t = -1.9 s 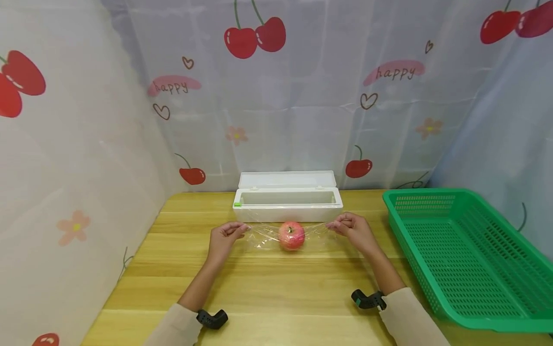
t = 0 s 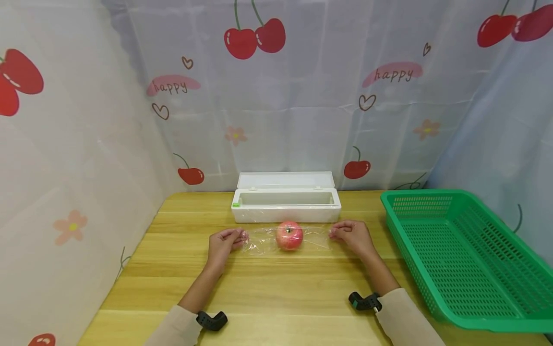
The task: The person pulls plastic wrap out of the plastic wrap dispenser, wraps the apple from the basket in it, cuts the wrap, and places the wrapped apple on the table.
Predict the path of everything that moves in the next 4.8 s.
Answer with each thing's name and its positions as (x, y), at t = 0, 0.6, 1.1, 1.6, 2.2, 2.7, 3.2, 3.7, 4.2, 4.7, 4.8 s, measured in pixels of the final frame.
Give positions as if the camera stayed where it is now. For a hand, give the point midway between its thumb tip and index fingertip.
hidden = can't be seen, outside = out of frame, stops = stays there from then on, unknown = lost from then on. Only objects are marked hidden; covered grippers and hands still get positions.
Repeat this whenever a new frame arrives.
left hand: (244, 230) (245, 223) (283, 239) (287, 238) (285, 236) (285, 236) (285, 234) (286, 234) (284, 232) stops
right hand: (335, 229) (335, 229) (337, 226) (330, 215) (296, 234) (295, 236) (295, 233) (295, 234) (294, 230) (292, 235) (292, 236)

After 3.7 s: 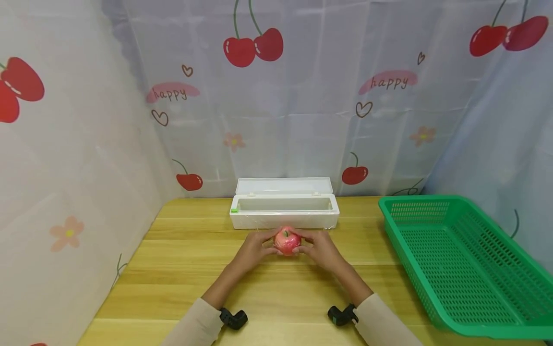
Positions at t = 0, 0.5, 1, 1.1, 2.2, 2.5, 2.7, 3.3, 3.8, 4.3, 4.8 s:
left hand: (284, 239) (283, 237) (282, 235) (282, 235) (284, 233) (283, 233) (284, 234) (280, 229) (286, 241) stops

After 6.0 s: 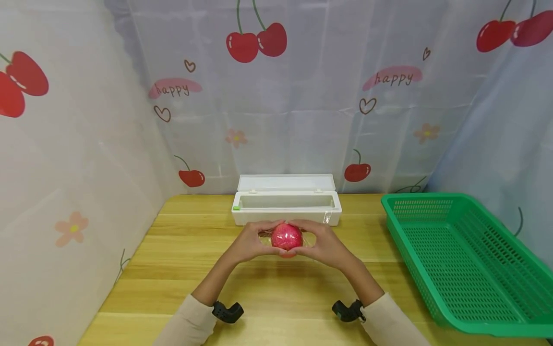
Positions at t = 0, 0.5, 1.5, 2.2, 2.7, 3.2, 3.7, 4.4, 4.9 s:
right hand: (290, 239) (291, 236) (293, 233) (293, 232) (294, 231) (294, 232) (296, 229) (294, 232) (291, 236)

